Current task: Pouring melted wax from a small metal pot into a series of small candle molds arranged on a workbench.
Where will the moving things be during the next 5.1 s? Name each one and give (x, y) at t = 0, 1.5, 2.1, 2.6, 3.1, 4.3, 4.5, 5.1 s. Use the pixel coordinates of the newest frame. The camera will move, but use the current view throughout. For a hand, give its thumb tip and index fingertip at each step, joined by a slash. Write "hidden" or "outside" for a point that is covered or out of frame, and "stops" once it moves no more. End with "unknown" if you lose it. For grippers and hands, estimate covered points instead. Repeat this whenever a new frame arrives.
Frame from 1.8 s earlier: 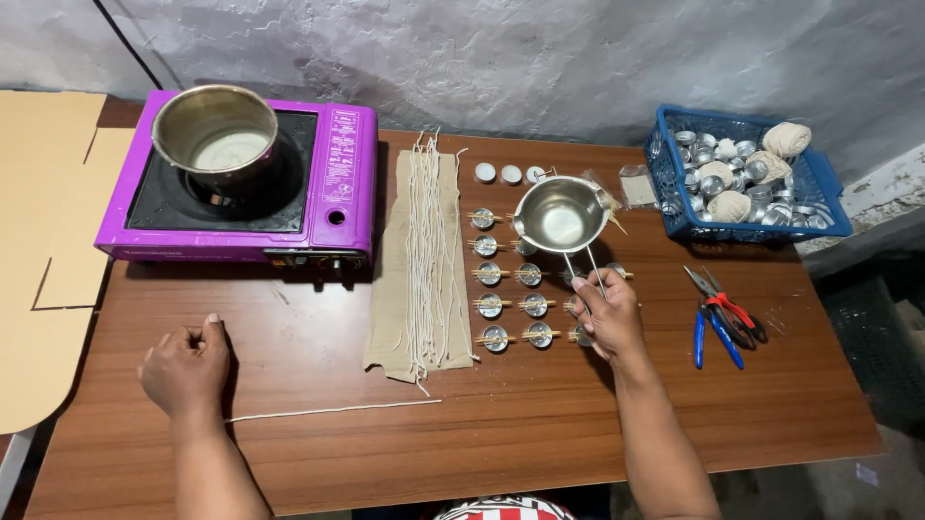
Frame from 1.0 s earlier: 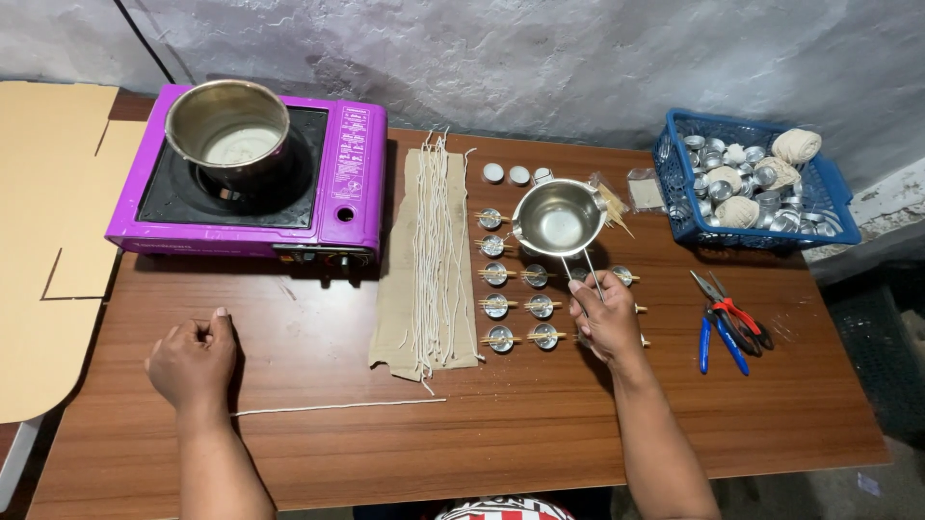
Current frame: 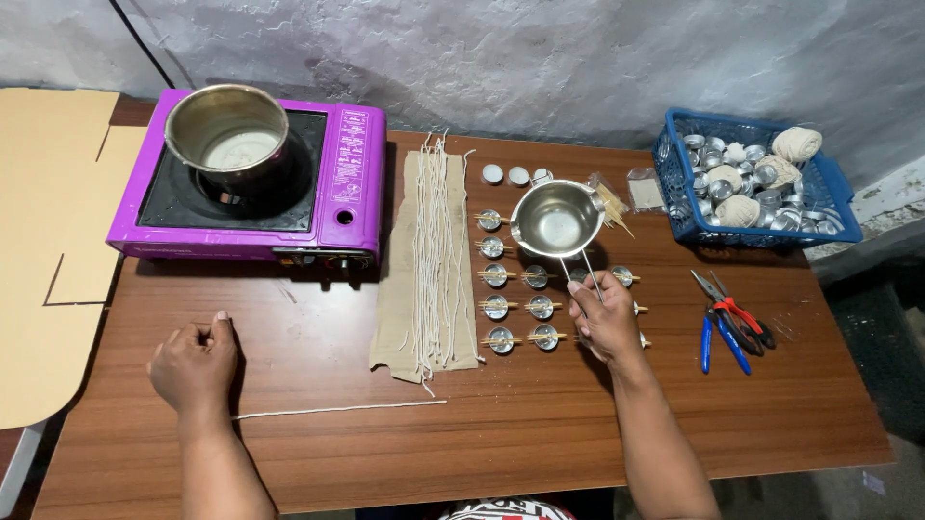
small steel pouring pot with wire handle: (558, 220) (556, 220) (566, 228) (567, 241) stops
right hand: (572, 285)/(586, 290) (570, 285)/(585, 290) (583, 295)/(598, 299) (584, 310)/(598, 317) stops

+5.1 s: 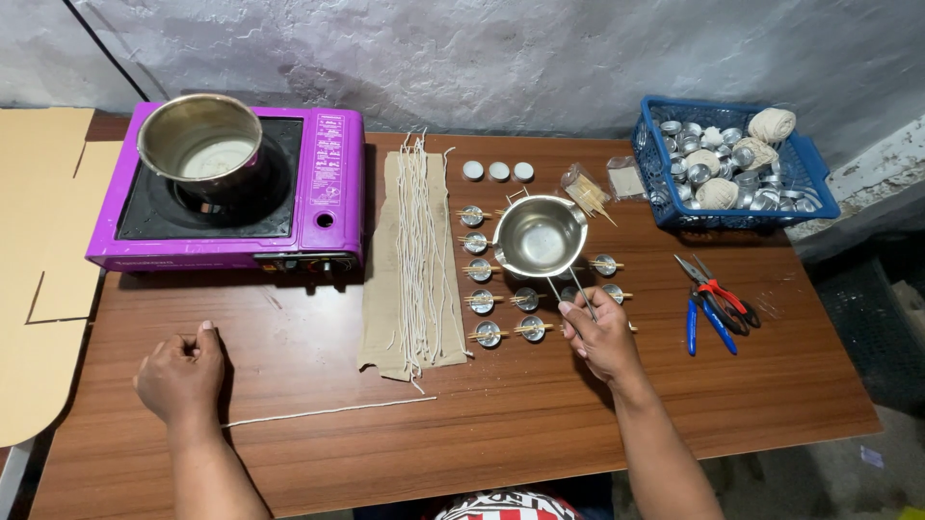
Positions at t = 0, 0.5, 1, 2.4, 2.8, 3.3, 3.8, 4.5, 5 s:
small steel pouring pot with wire handle: (542, 237) (541, 238) (541, 237) (557, 237) (574, 240) (579, 243) stops
right hand: (563, 304)/(577, 310) (563, 304)/(577, 310) (562, 303)/(577, 309) (579, 306)/(593, 311) (593, 308)/(607, 314) stops

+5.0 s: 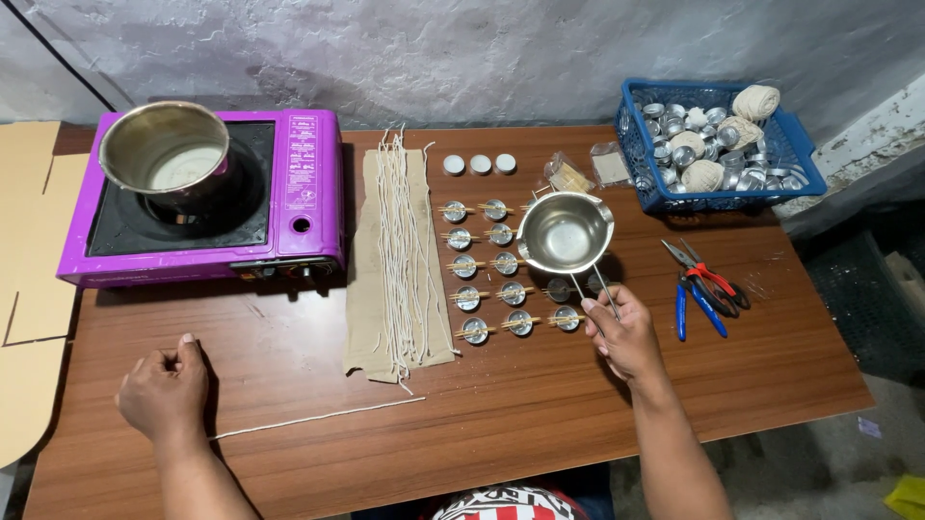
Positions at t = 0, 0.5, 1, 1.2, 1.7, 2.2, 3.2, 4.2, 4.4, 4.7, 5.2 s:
small steel pouring pot with wire handle: (565, 234) (565, 234) (565, 234) (565, 234) (564, 233) (564, 235) (574, 236) (618, 239) stops
right hand: (585, 302)/(598, 307) (585, 302)/(597, 308) (584, 302)/(598, 307) (584, 302)/(598, 307) (583, 301)/(596, 306) (584, 302)/(598, 307) (597, 302)/(611, 303) (628, 305)/(642, 311) stops

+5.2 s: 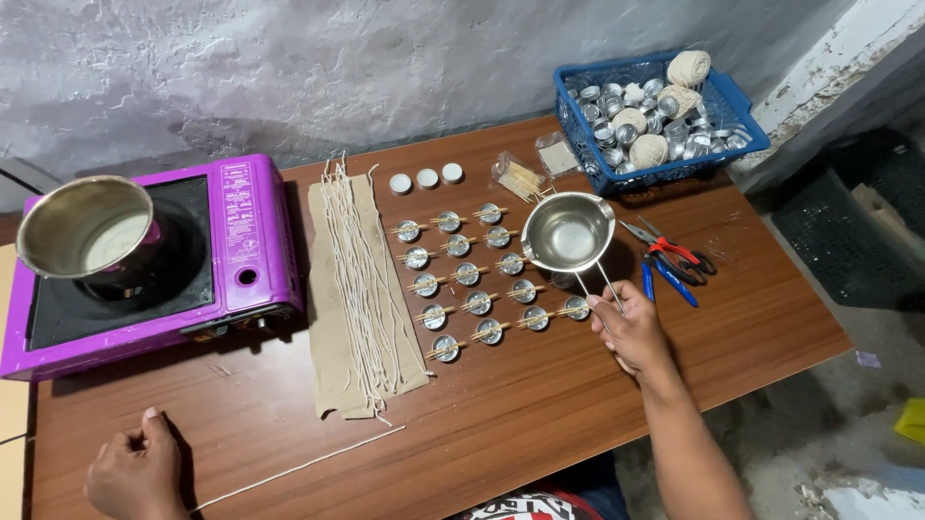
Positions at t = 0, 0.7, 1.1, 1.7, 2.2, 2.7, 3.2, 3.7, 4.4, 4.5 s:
small steel pouring pot with wire handle: (569, 233) (568, 234) (568, 234) (568, 235) (570, 234) (569, 234) (577, 229) (606, 225) stops
right hand: (590, 298)/(603, 303) (591, 297)/(605, 301) (589, 298)/(605, 302) (591, 299)/(605, 302) (591, 299)/(605, 304) (592, 298)/(607, 303) (600, 294)/(616, 296) (620, 288)/(636, 295) stops

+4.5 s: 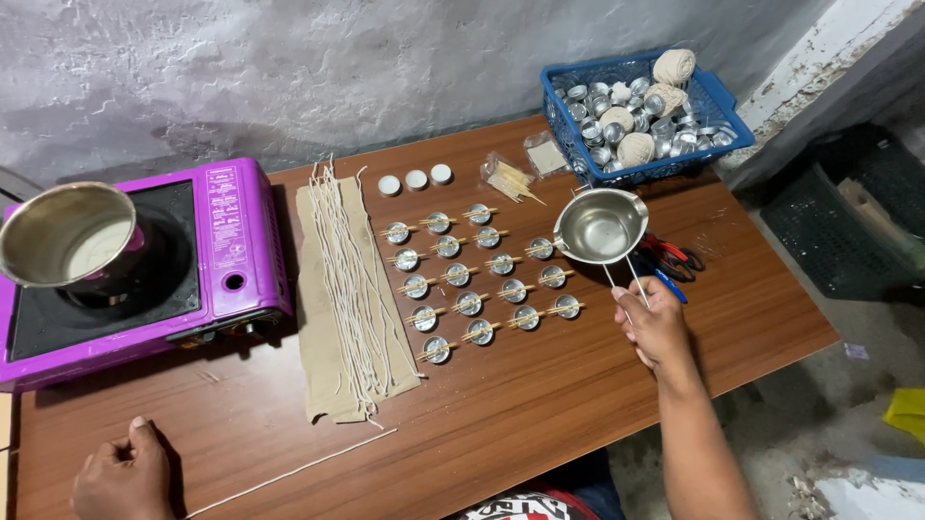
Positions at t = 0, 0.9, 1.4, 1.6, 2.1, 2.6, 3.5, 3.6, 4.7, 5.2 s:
small steel pouring pot with wire handle: (601, 227) (603, 227) (605, 232) (608, 239) (614, 246) stops
right hand: (616, 289)/(630, 295) (618, 289)/(631, 295) (624, 293)/(638, 300) (626, 302)/(643, 309) (632, 311)/(648, 317) stops

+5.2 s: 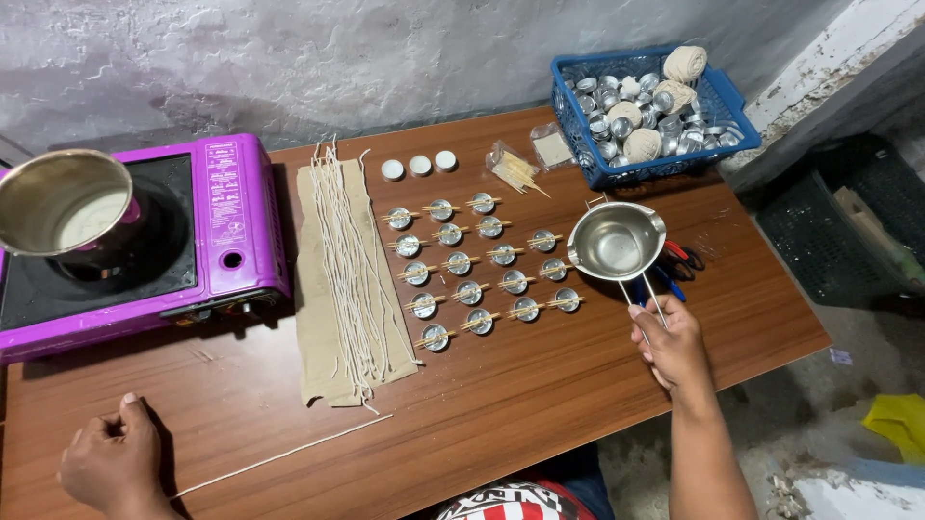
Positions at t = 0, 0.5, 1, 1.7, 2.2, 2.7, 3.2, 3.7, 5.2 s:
small steel pouring pot with wire handle: (617, 241) (612, 244) (596, 246) (581, 241) (580, 239) (579, 239) (579, 238) (579, 238) (529, 246)
right hand: (632, 307)/(647, 314) (632, 310)/(648, 315) (619, 315)/(634, 319) (605, 313)/(621, 319) (605, 311)/(621, 316) (604, 311)/(620, 316) (606, 310)/(621, 315) (605, 309)/(621, 315) (567, 316)/(580, 319)

